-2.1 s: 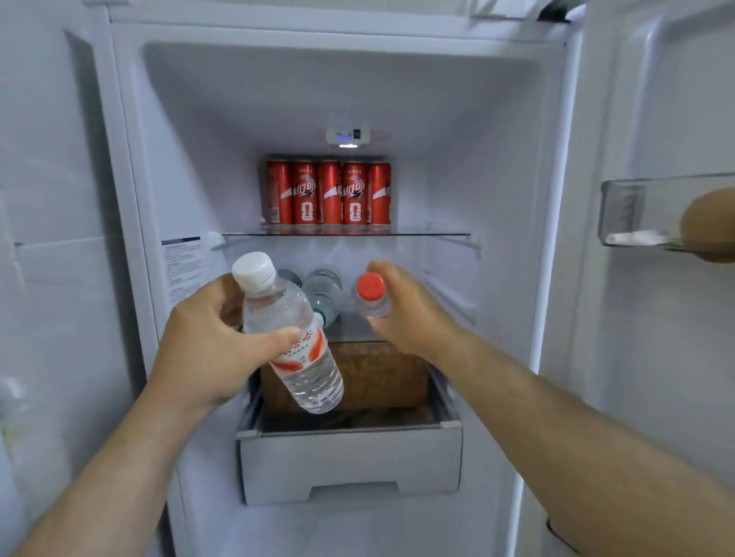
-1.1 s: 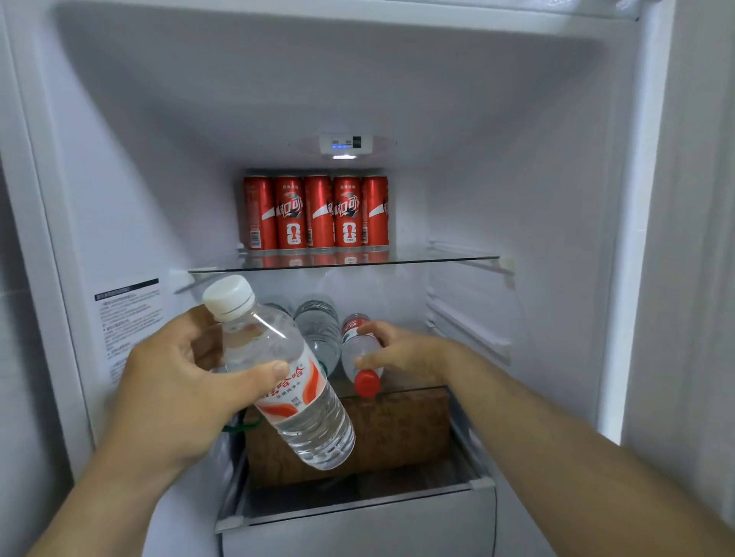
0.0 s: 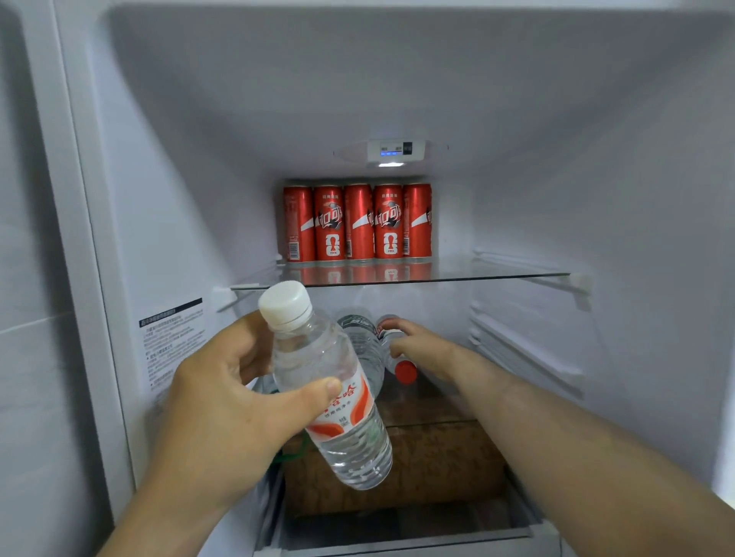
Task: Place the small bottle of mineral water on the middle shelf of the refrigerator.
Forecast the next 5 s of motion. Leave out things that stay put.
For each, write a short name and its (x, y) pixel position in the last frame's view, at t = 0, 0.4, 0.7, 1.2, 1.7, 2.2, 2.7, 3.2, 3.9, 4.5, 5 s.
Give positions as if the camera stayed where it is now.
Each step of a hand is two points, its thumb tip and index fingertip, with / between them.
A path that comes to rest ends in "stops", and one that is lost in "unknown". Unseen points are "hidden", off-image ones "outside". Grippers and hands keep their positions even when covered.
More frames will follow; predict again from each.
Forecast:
small water bottle with white cap: (331, 390) (421, 353) (485, 368) (473, 367) (453, 365) (436, 356) (428, 346) (433, 331) (444, 355) (444, 355) hidden
left hand: (345, 401)/(320, 311) (452, 381)/(422, 315) (509, 389)/(498, 326) (413, 343)/(404, 302) (391, 359)/(374, 325) (392, 359)/(375, 323) (391, 362)/(373, 323) (403, 363)/(371, 322) (421, 425)/(381, 354) outside unknown
right hand: (385, 356)/(377, 329) (460, 302)/(460, 312) (462, 323)/(460, 344) (471, 347)/(470, 325) (448, 338)/(450, 336) (430, 332)/(428, 336) (426, 330)/(423, 338) (430, 331)/(432, 336) (503, 407)/(502, 406) outside unknown

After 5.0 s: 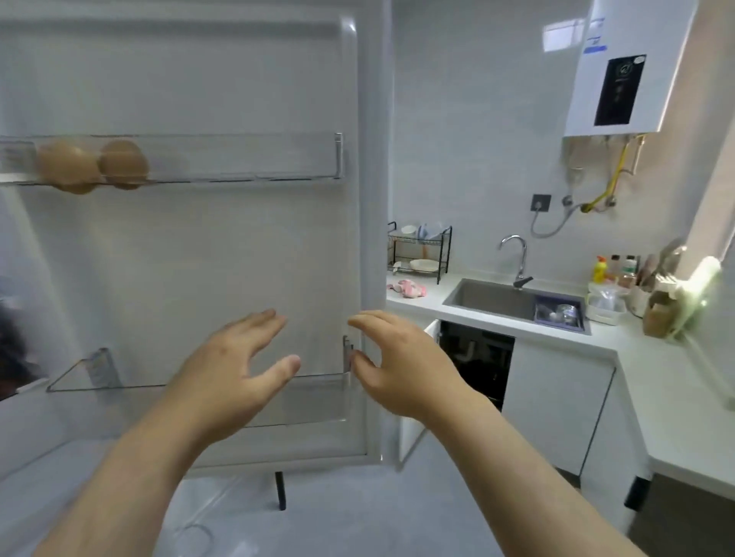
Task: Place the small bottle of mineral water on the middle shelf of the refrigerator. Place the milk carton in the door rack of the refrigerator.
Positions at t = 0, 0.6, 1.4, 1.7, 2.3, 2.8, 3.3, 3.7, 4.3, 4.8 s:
left hand: (296, 360)/(287, 308) (697, 418)/(685, 365) outside unknown
right hand: (353, 347)/(347, 313) outside unknown

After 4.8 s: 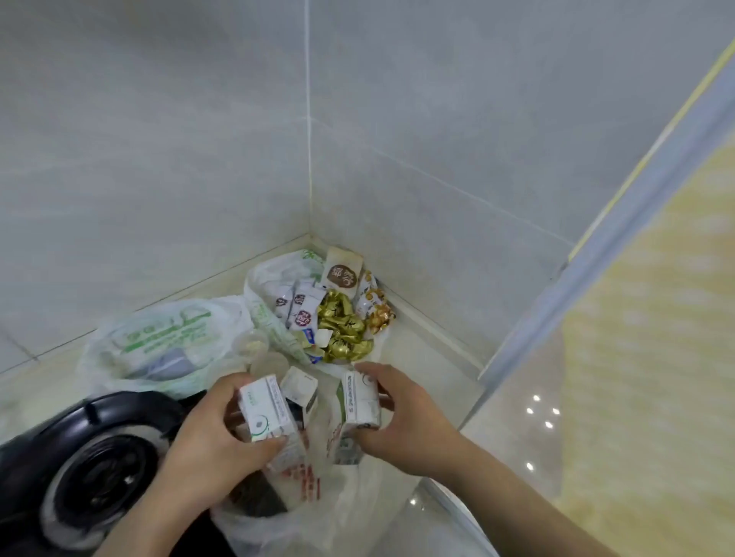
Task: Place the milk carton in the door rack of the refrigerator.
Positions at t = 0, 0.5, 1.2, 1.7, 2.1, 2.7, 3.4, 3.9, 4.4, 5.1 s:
small white and green milk carton: (271, 421) (572, 404) outside hidden hidden hidden hidden hidden hidden hidden
small white and green milk carton: (356, 415) (675, 454) outside hidden hidden hidden hidden hidden hidden hidden
left hand: (279, 447)/(266, 397) (619, 444)/(600, 360) outside unknown
right hand: (350, 429)/(352, 363) (678, 462)/(724, 408) outside unknown

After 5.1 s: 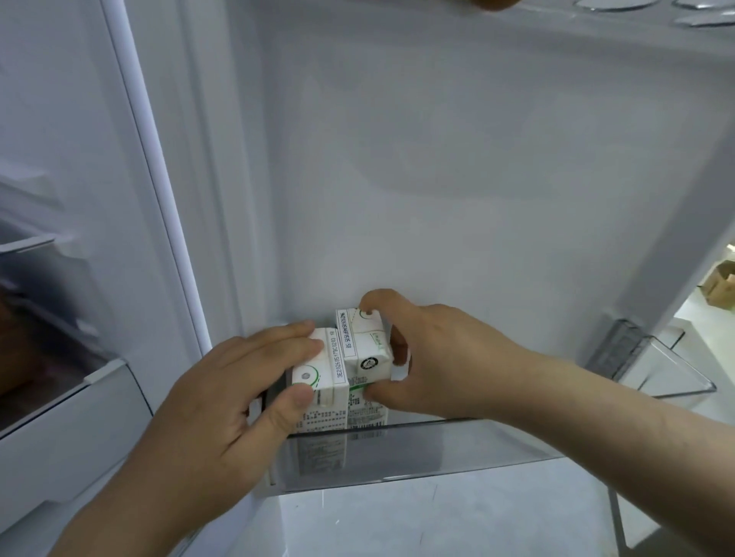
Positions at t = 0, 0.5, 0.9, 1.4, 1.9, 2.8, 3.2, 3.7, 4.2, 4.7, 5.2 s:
left hand: (303, 382)/(319, 336) (301, 398)/(322, 324) (286, 433)/(308, 355) outside outside unknown
right hand: (361, 388)/(354, 305) (355, 385)/(347, 291) (409, 338)/(400, 296) outside outside unknown

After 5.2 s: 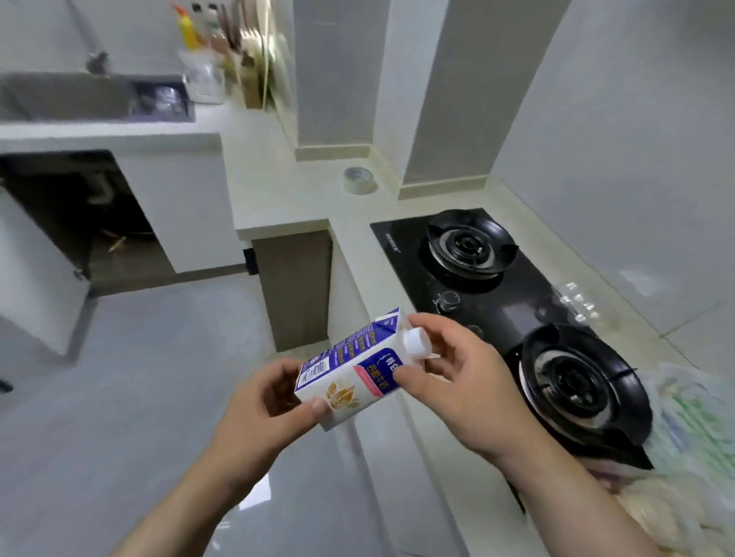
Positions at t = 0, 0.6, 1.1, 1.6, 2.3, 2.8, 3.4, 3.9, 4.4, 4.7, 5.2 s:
blue and white milk carton with screw cap: (358, 370) outside outside hidden hidden hidden hidden hidden hidden hidden hidden
left hand: (325, 415)/(324, 377) outside outside unknown
right hand: (392, 379)/(400, 325) outside outside unknown

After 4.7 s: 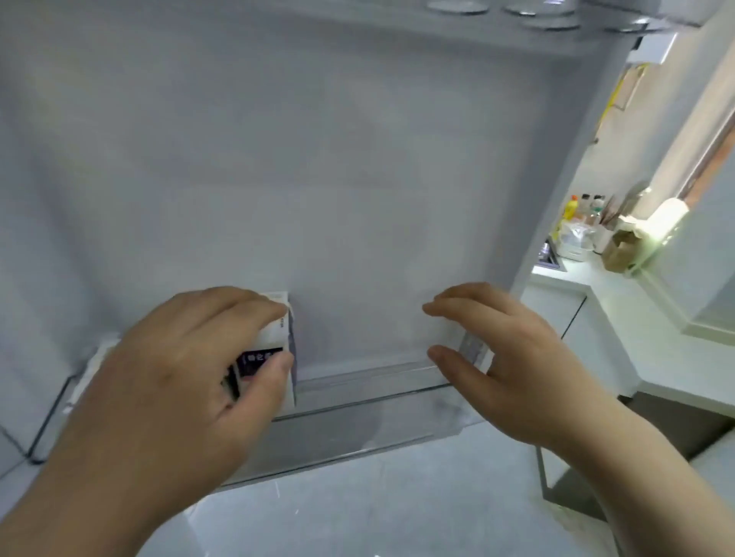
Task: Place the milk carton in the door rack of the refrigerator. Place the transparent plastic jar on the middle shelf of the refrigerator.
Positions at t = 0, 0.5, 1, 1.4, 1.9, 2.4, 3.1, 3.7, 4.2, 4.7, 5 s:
transparent plastic jar with beige contents: hidden hidden hidden hidden hidden hidden hidden hidden outside outside (719, 461)
left hand: (277, 351)/(276, 321) outside outside outside outside unknown
right hand: (432, 347)/(420, 311) outside unknown

